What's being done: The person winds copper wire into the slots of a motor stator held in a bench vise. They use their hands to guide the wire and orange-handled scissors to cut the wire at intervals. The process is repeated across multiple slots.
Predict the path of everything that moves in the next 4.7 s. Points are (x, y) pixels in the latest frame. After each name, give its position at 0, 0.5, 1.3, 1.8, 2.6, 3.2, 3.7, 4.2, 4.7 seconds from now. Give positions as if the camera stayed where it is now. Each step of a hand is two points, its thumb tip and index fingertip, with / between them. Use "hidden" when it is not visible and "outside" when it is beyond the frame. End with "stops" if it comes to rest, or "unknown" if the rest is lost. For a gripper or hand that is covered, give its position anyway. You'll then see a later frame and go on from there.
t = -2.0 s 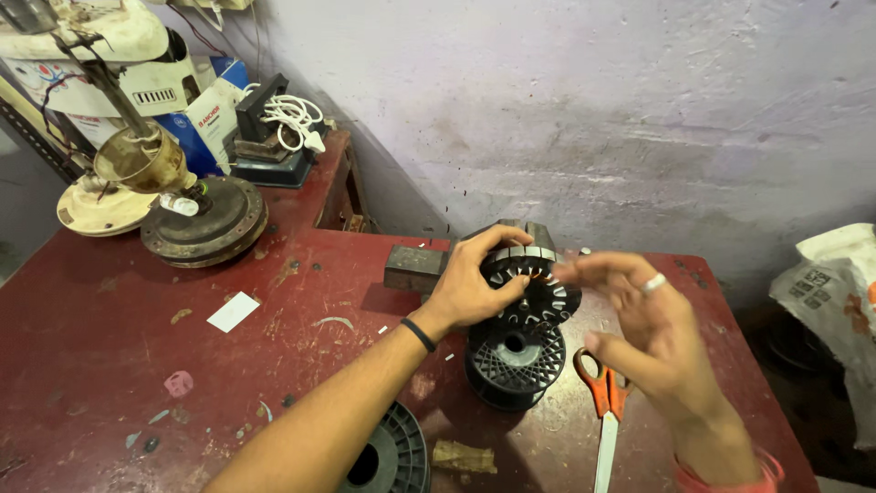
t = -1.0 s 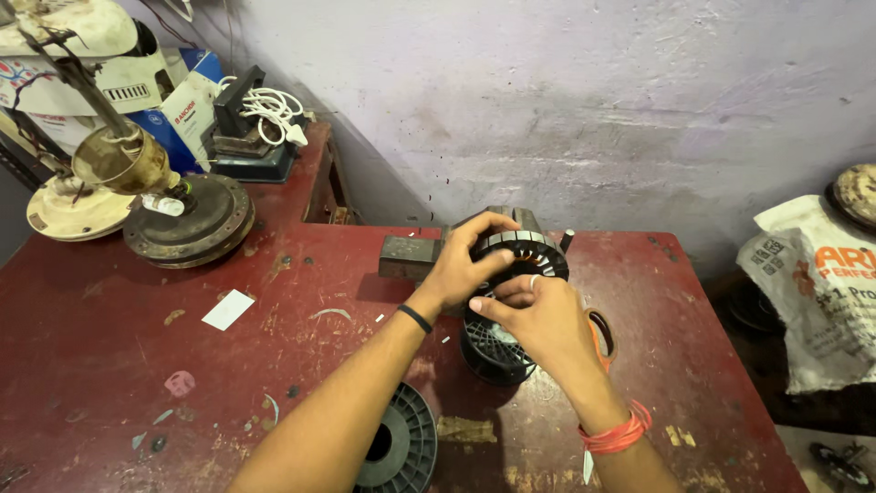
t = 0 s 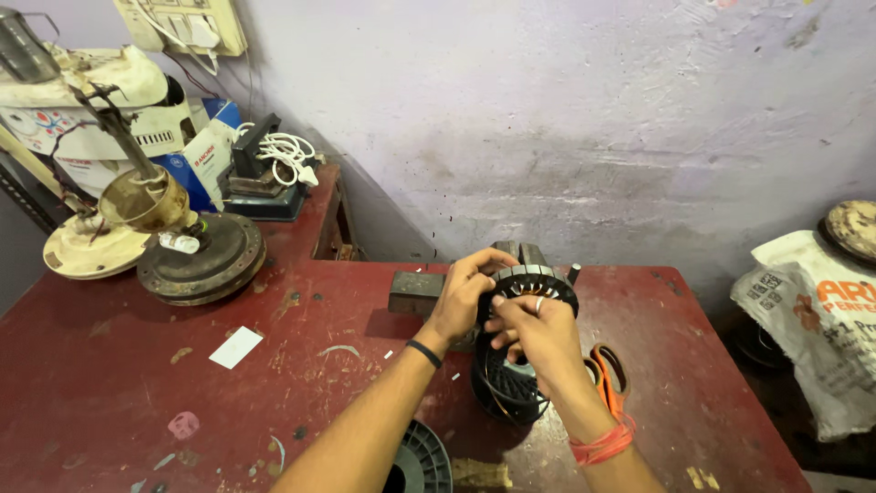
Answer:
thin copper wire strand: (493, 304) (521, 379) (518, 313) (566, 291) (553, 243) (525, 306) (521, 302) (526, 320) (499, 408)
left hand: (488, 280)/(514, 268) (526, 301)/(522, 265) (512, 292)/(524, 261) (532, 296)/(526, 263) (531, 299)/(543, 262) (501, 283)/(530, 264) (502, 287)/(531, 265) (498, 280)/(519, 271) (525, 299)/(530, 264)
right hand: (500, 299)/(494, 312) (518, 439)/(529, 459) (520, 325)/(521, 312) (579, 292)/(572, 277) (557, 232)/(559, 223) (532, 311)/(528, 296) (531, 307)/(524, 291) (530, 333)/(525, 326) (499, 444)/(501, 438)

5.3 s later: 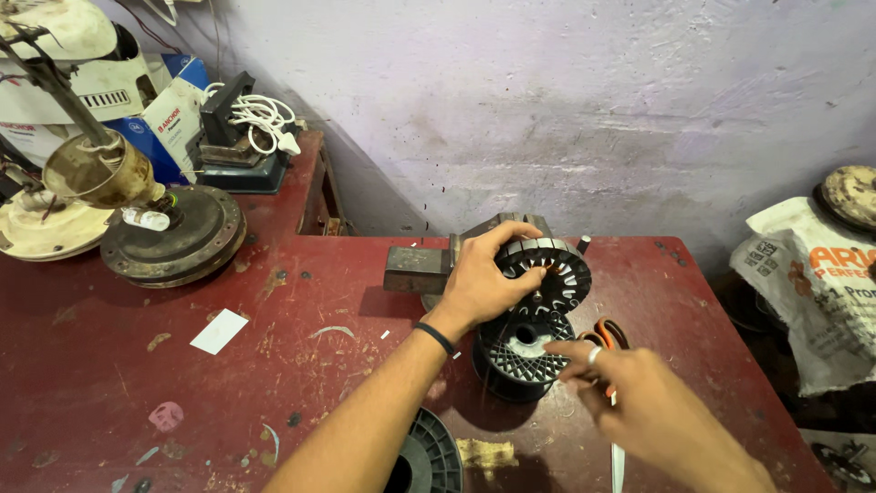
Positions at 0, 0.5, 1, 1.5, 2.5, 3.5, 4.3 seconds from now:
thin copper wire strand: (495, 359) (509, 367) (537, 272) (537, 272) (520, 335) (525, 253) (528, 268)
left hand: (540, 271)/(537, 236) (537, 271)/(530, 239) (536, 268)/(529, 236) (536, 272)/(523, 235) (517, 341)/(515, 357) (521, 245)/(525, 284) (529, 262)/(529, 306)
right hand: (569, 387)/(540, 345) (517, 379)/(511, 355) (541, 274)/(551, 208) (543, 272)/(557, 218) (528, 284)/(529, 268) (534, 267)/(537, 231) (540, 273)/(522, 248)

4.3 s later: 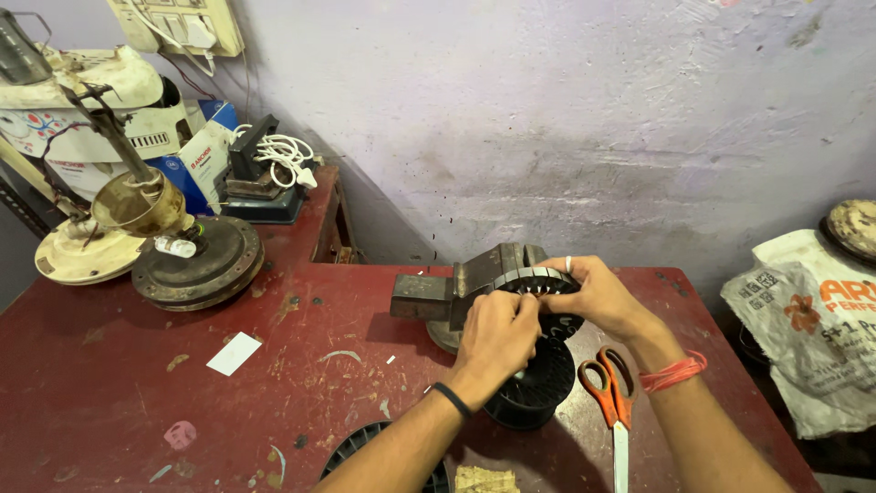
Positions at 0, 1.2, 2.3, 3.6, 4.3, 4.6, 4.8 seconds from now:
thin copper wire strand: (530, 299) (534, 322) (555, 389) (525, 286) (534, 292) (532, 305) (530, 311)
left hand: (530, 293)/(531, 335) (540, 329)/(532, 364) (565, 426)/(565, 451) (521, 276)/(531, 322) (533, 286)/(528, 332) (536, 306)/(523, 346) (537, 314)/(523, 354)
right hand: (543, 303)/(526, 279) (539, 300)/(533, 286) (532, 323)/(530, 305) (535, 293)/(528, 264) (539, 294)/(531, 273) (539, 297)/(533, 281) (542, 298)/(533, 284)

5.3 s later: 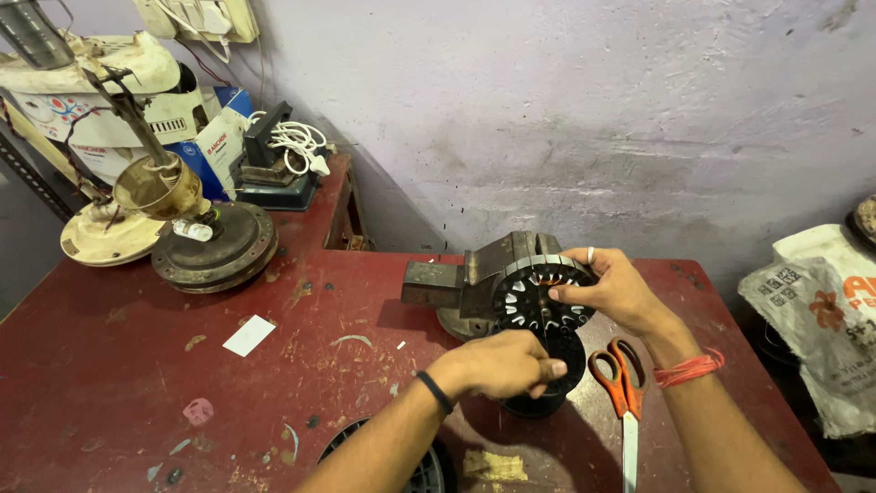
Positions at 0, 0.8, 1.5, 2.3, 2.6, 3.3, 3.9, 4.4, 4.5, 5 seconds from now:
thin copper wire strand: (550, 344) (556, 377) (559, 353) (539, 328) (537, 338) (542, 334) (544, 330) (548, 358) (548, 352) (543, 283)
left hand: (567, 365)/(529, 395) (578, 438)/(528, 458) (580, 399)/(536, 426) (544, 264)/(536, 309) (541, 266)/(531, 309) (549, 277)/(527, 318) (562, 345)/(522, 376) (573, 406)/(525, 418) (579, 398)/(537, 414) (539, 282)/(532, 245)
right hand: (552, 292)/(546, 272) (551, 298)/(549, 258) (539, 306)/(544, 265) (558, 283)/(562, 267) (554, 288)/(547, 254) (552, 285)/(538, 258) (550, 297)/(540, 272) (541, 282)/(537, 271) (540, 279)/(537, 269) (545, 283)/(542, 265)

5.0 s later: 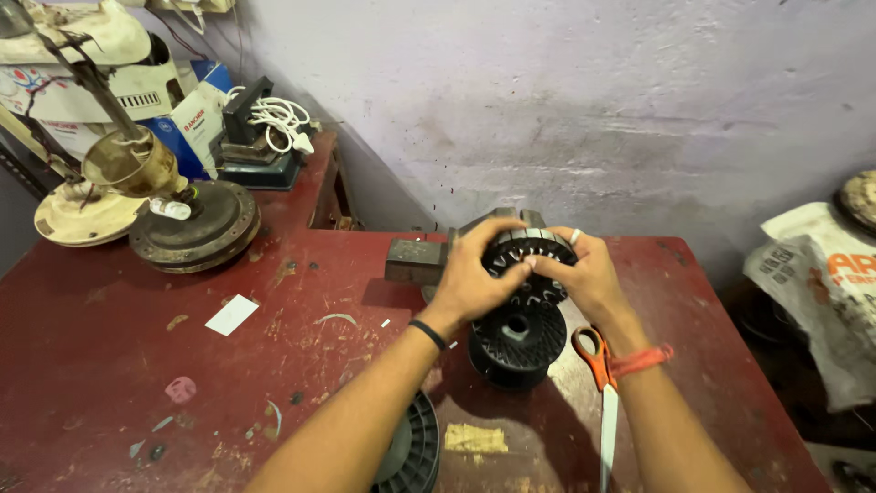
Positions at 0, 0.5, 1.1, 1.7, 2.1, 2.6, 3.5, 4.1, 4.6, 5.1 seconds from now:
thin copper wire strand: (530, 260) (521, 273) (534, 258) (494, 295) (475, 349) (477, 302) (516, 267) (503, 243) (495, 225) (501, 234)
left hand: (524, 259)/(519, 222) (514, 273)/(512, 239) (489, 253)/(501, 228) (505, 236)/(505, 208) (505, 241)/(505, 212) (490, 233)/(500, 217) (518, 276)/(495, 292) (497, 229)/(490, 250) (489, 214)/(483, 240) (500, 226)/(492, 255)
right hand: (532, 261)/(530, 243) (526, 277)/(529, 255) (540, 254)/(554, 238) (502, 326)/(507, 327) (473, 436)/(457, 424) (516, 294)/(500, 268) (526, 271)/(523, 263) (537, 251)/(542, 243) (519, 255)/(517, 222) (520, 249)/(520, 220)

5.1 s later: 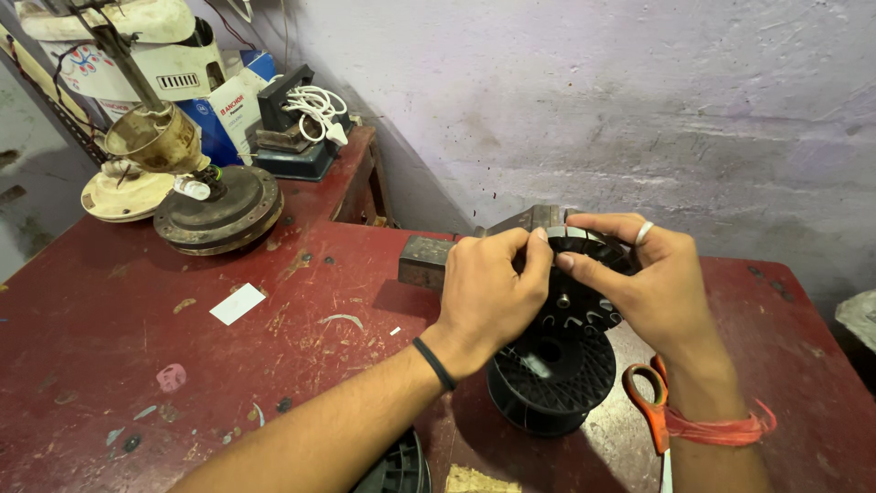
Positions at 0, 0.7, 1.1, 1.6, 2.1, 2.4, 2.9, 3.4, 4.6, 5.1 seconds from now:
black spool of copper wire: (390, 468) (390, 468) (390, 468) (390, 468) (390, 468) (390, 468) (390, 468) (344, 446) (266, 437) (211, 435)
thin copper wire strand: (545, 240) (549, 254) (566, 270) (571, 313) (582, 379) (588, 371) (560, 268) (503, 382) (524, 398) (581, 411)
left hand: (544, 229)/(532, 264) (545, 238)/(535, 269) (568, 268)/(557, 294) (576, 327)/(557, 345) (606, 481)/(580, 492) (598, 437)/(558, 444) (553, 256)/(523, 266) outside/(403, 364) (231, 460)/(287, 330) (214, 449)/(233, 337)
right hand: (568, 261)/(570, 226) (568, 268)/(566, 241) (576, 271)/(570, 243) (569, 284)/(563, 256) (565, 303)/(569, 277) (589, 300)/(603, 255) (584, 479)/(586, 468) outside/(439, 439) (654, 397)/(644, 381) (721, 420)/(716, 400)

